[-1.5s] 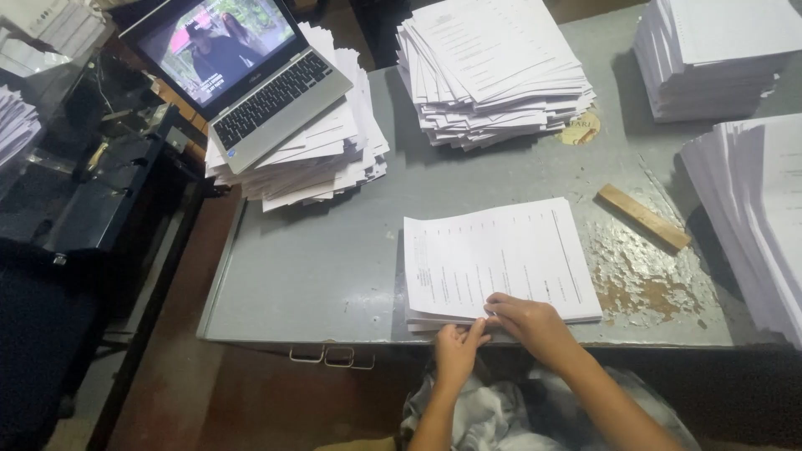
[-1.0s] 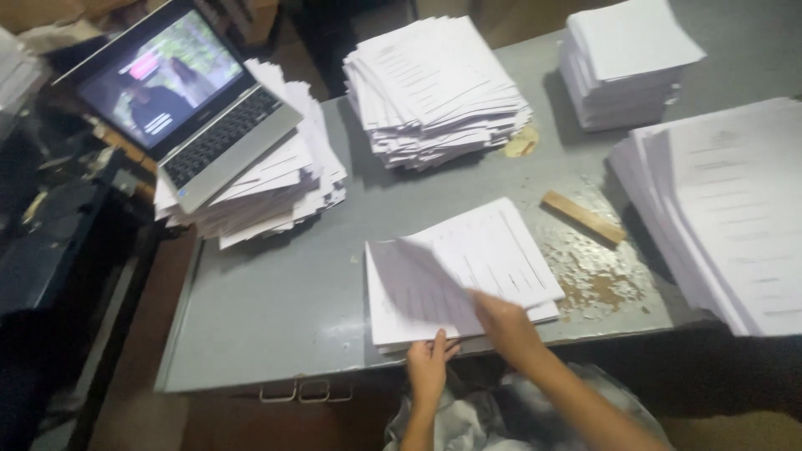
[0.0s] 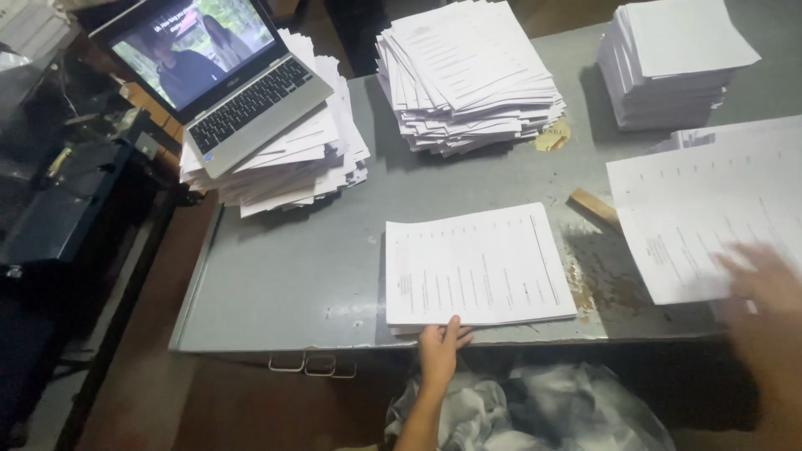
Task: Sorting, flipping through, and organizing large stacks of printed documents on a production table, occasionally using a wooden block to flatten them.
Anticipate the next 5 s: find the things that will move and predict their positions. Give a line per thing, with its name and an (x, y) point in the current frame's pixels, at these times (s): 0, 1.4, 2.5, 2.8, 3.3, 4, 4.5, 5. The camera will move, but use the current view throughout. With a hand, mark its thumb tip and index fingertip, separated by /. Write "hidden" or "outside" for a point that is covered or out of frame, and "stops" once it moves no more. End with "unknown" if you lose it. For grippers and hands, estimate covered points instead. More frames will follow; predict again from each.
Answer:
folded printed sheet: (714, 207) (701, 220) hidden hidden hidden hidden hidden hidden
folded printed sheet: hidden (465, 261) (765, 202) (753, 215) (503, 257) (485, 267) (493, 286) (507, 279)
left hand: (455, 318)/(456, 313) (455, 316)/(460, 328) (447, 306)/(453, 309) (458, 309)/(466, 312) (415, 317)/(434, 328) (428, 306)/(395, 283) (435, 323)/(412, 307) (425, 312)/(417, 311)
right hand: (735, 285)/(716, 258) (479, 323)/(466, 293) (662, 325)/(657, 272) (728, 271)/(712, 250) (469, 325)/(443, 310) (565, 292)/(573, 271) (578, 322)/(595, 297) (589, 318)/(625, 270)

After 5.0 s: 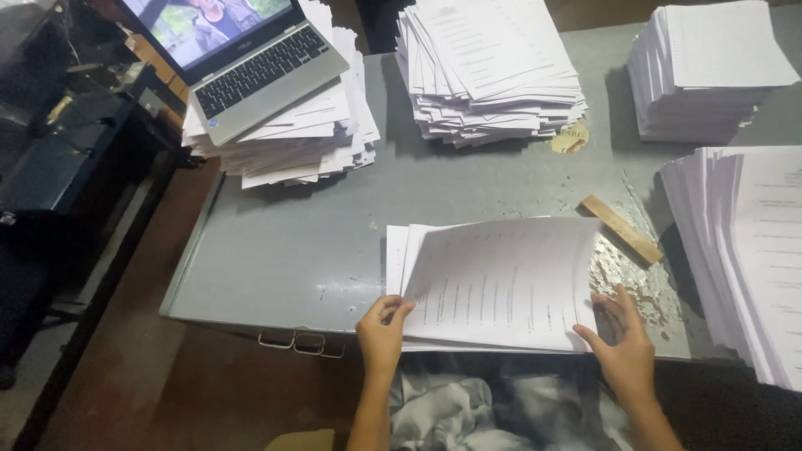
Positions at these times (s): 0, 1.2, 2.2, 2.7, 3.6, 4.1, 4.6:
wooden block: (622, 229) (622, 229) (622, 229) (622, 229) (589, 217) (433, 296) (552, 350)
folded printed sheet: (499, 281) (487, 307) (479, 251) (477, 253) (483, 266) stops
left hand: (412, 305)/(405, 303) (401, 317)/(402, 310) (416, 306)/(389, 275) (471, 339)/(458, 306) (457, 329)/(452, 311) (426, 288)/(434, 272) (452, 295)/(435, 267)
right hand: (577, 329)/(620, 285) (562, 320)/(543, 312) (530, 311)/(561, 256) (503, 328)/(485, 296) (611, 239)/(609, 237) (466, 316)/(444, 306) (618, 385)/(559, 342)

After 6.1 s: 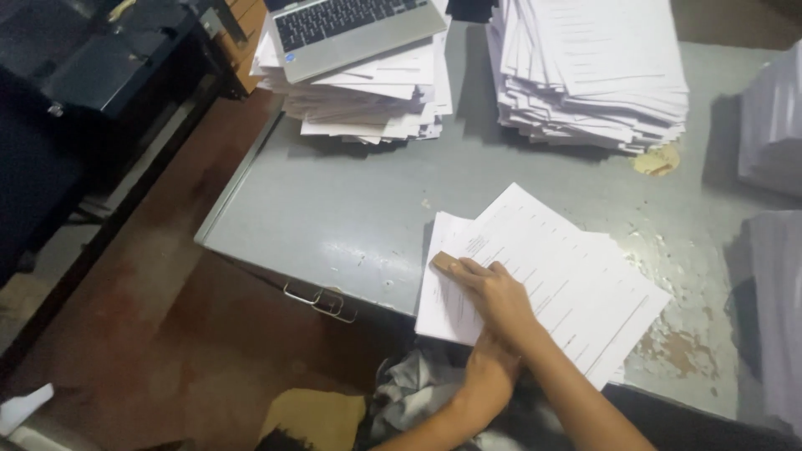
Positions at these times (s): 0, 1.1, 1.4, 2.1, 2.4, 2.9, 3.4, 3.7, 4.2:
wooden block: (459, 271) (708, 323) (712, 339) stops
folded printed sheet: hidden hidden hidden hidden hidden (534, 292) (551, 280) (551, 306) (529, 319)
folded printed sheet: (551, 286) (499, 268) (383, 237) (343, 222) stops
left hand: (525, 355)/(528, 335) (407, 260)/(404, 251) (307, 275)/(302, 273) (282, 266)/(237, 269) (448, 304)/(428, 284) (439, 303)/(432, 297) (451, 304)/(443, 296) (444, 294)/(434, 296) (448, 325)/(457, 313)
right hand: (469, 284)/(450, 265) (686, 357)/(697, 333) (597, 364)/(596, 331) (565, 359)/(579, 329) (569, 365)/(581, 333) (569, 366)/(583, 335) (614, 349)/(691, 316) (619, 337)/(644, 372) (602, 351)/(583, 343)

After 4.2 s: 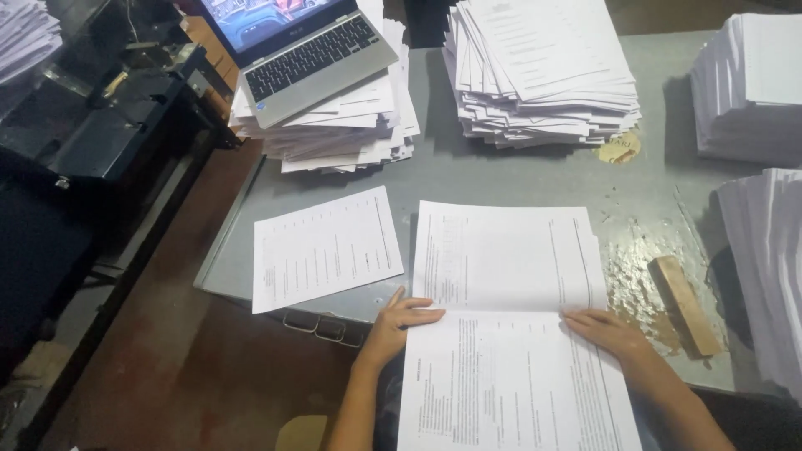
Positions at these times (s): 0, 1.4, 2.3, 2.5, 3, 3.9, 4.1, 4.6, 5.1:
wooden block: (687, 306) (687, 306) (687, 306) (687, 306) (672, 284) (599, 335) (626, 317) (459, 308) (418, 298)
folded printed sheet: (511, 313) (509, 255) (505, 258) stops
left hand: (434, 331)/(440, 317) (438, 311)/(413, 281) (486, 333)/(486, 311) (486, 332)/(488, 310) (486, 336)/(487, 309) (477, 339)/(477, 312) (467, 347)/(480, 316) (501, 362)/(509, 330) (503, 351)/(512, 329)
right hand: (588, 334)/(570, 330) (556, 320)/(598, 270) (536, 337)/(512, 305) (494, 344)/(489, 318) (655, 309)/(688, 283) (606, 349)/(585, 327) (683, 346)/(625, 314) (477, 319)/(456, 312) (432, 315)/(408, 301)

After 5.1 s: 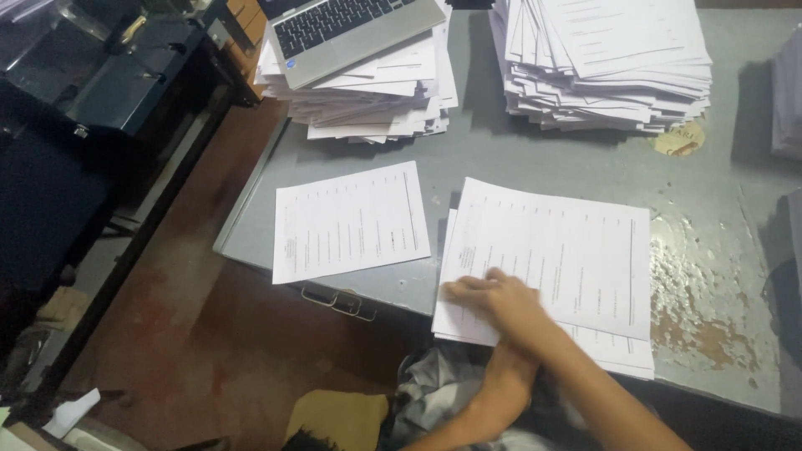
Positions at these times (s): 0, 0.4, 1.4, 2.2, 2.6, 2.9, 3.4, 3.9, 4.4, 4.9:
wooden block: (464, 293) (699, 293) (761, 327) stops
thin stack of folded printed sheets: (544, 291) (544, 291) (554, 290) (546, 290) (546, 290) (546, 290) (546, 290) (547, 287) (548, 332) (543, 354)
folded printed sheet: (350, 222) (350, 222) (350, 222) (350, 222) (350, 222) (306, 219) (522, 256) (542, 277) hidden hidden
left hand: (537, 350)/(548, 327) (520, 339)/(532, 323) (436, 310)/(448, 306) (402, 303)/(414, 294) (287, 269)/(283, 275) (239, 292)/(231, 281) (437, 302)/(444, 302) (442, 292)/(420, 277) (436, 331)/(433, 323) (453, 344)/(447, 331)
right hand: (467, 306)/(442, 289) (693, 295)/(679, 273) (541, 354)/(541, 326) (540, 353)/(542, 328) (572, 325)/(559, 300) (659, 344)/(656, 318) (710, 349)/(705, 328) (637, 340)/(657, 310) (674, 382)/(691, 371) (630, 431)/(620, 420)

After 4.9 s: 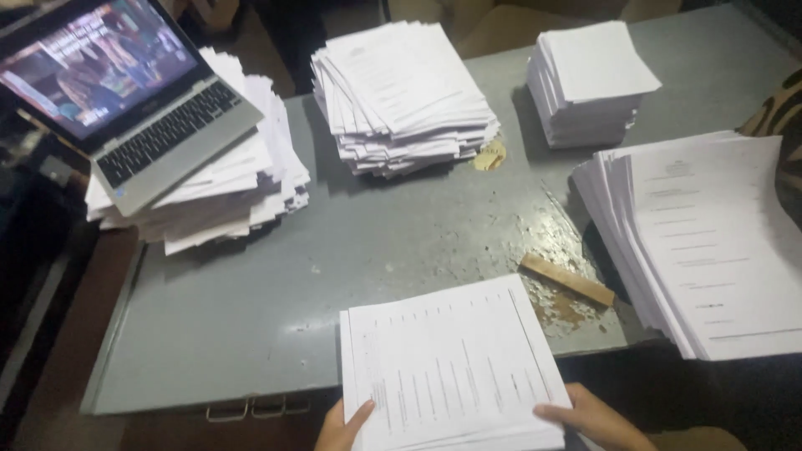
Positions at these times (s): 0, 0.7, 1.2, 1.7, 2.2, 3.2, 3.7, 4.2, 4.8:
wooden block: (568, 279) (568, 279) (568, 279) (568, 279) (568, 279) (568, 279) (530, 280) (467, 292) (440, 333)
thin stack of folded printed sheets: (451, 373) (446, 334) (451, 314) (454, 305) (439, 285) (406, 293) (424, 307) (427, 308) (430, 309)
left hand: (371, 402)/(366, 391) (341, 361)/(325, 340) (353, 346)/(315, 305) (360, 343)/(354, 331) (357, 350)/(347, 336) (359, 357)/(366, 352) (423, 388)/(424, 377) (432, 391)/(437, 386) (438, 392)/(437, 383)
right hand: (536, 411)/(530, 404) (520, 326)/(520, 284) (518, 332)/(527, 268) (504, 309)/(511, 285) (506, 315)/(508, 298) (505, 282)/(504, 267) (562, 316)/(545, 299) (485, 318)/(473, 296) (466, 354)/(446, 335)

